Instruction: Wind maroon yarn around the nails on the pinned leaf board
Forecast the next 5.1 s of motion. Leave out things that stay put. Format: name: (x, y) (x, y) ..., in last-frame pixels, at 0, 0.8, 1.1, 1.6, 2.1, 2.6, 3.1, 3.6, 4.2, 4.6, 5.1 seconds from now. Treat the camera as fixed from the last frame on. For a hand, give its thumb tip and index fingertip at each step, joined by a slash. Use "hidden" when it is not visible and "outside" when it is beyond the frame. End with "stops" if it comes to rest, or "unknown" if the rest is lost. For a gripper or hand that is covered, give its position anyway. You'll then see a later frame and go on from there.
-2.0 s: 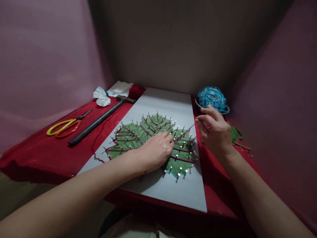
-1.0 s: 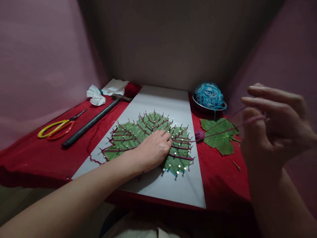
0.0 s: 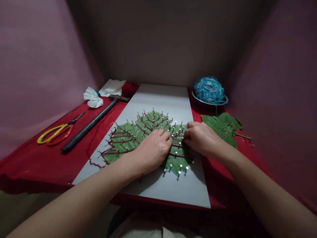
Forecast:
maroon yarn strand: (184, 137) (184, 134) (184, 136) (183, 132) (177, 131) (172, 138) (176, 142) (179, 140) (183, 135) (183, 140) (183, 141)
left hand: (167, 145)/(168, 147) (168, 146)/(170, 144) (167, 146)/(170, 144) (165, 149)/(171, 144) (165, 149)/(171, 144) (165, 150)/(169, 147) (167, 148)/(172, 142) stops
right hand: (187, 138)/(188, 143) (187, 135)/(185, 134) (188, 134)/(187, 139) (189, 131)/(187, 134) (182, 129)/(181, 133) (179, 140)/(179, 146) (188, 142)/(181, 148) (187, 141)/(183, 146) (189, 133)/(188, 138) (188, 141)/(188, 147) (191, 143)/(188, 148)

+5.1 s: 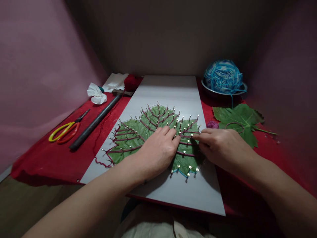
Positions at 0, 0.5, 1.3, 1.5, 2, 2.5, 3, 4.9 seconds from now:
maroon yarn strand: (192, 138) (192, 138) (206, 128) (209, 126) (211, 136) (207, 139) (204, 133) (203, 140)
left hand: (175, 144)/(178, 141) (182, 141)/(189, 137) (182, 140)/(189, 137) (181, 140)/(189, 136) (183, 140)/(189, 137) stops
right hand: (202, 140)/(197, 145) (203, 142)/(200, 147) (217, 119)/(210, 118) (223, 114)/(218, 112) (225, 142)/(215, 132) (207, 138)/(212, 141) (203, 132)/(206, 136) (210, 145)/(203, 146)

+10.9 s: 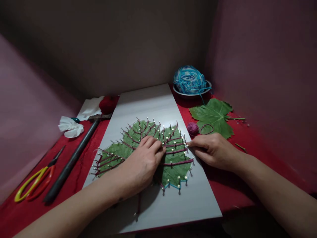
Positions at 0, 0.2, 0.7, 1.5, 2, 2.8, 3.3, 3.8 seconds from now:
maroon yarn strand: (187, 144) (187, 144) (189, 141) (193, 140) (193, 139) (182, 133) (185, 143) (185, 141)
left hand: (158, 158)/(166, 153) (155, 158)/(167, 153) (171, 145)/(177, 143) (166, 148)/(180, 142) (170, 145)/(182, 144) (174, 142)/(182, 145) (172, 147)/(183, 144) (170, 148)/(186, 141)
right hand: (194, 148)/(189, 151) (194, 148)/(188, 150) (197, 141)/(190, 144) (202, 143)/(197, 145) (203, 139)/(202, 142) (184, 131)/(182, 132) (191, 146)/(186, 149) (186, 144)/(185, 147)

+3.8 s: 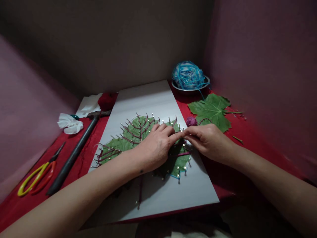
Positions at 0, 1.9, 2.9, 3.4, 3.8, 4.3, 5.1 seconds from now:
maroon yarn strand: (183, 134) (191, 131) (186, 124) (183, 132) (183, 133) (179, 133) (178, 123)
left hand: (169, 141)/(184, 135) (186, 135)/(189, 135) (180, 135)/(176, 144) (177, 133)/(178, 139) (180, 134)/(179, 138) (172, 136)/(173, 141) (167, 137)/(167, 142)
right hand: (185, 136)/(184, 140) (202, 130)/(198, 135) (194, 109)/(189, 107) (189, 137)/(191, 144) (190, 138)/(190, 143) (190, 137)/(188, 142) (187, 120)/(180, 121)

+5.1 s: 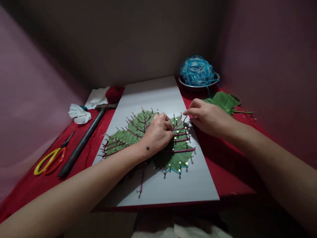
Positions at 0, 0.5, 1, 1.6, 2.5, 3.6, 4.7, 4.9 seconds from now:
maroon yarn strand: (182, 120) (175, 116) (175, 124) (176, 126) (173, 122) (177, 121) (167, 126) (167, 126)
left hand: (171, 133)/(170, 137) (168, 132)/(169, 138) (169, 131)/(171, 138) (170, 132)/(171, 137) (169, 125)/(167, 126) (171, 125)/(172, 132) (161, 129)/(163, 133) (162, 128)/(164, 132)
right hand: (192, 118)/(185, 118) (181, 106)/(175, 107) (182, 129)/(182, 132) (181, 136)/(182, 143) (182, 136)/(191, 145) (181, 136)/(189, 145) (173, 141)/(171, 142) (173, 141)/(173, 144)

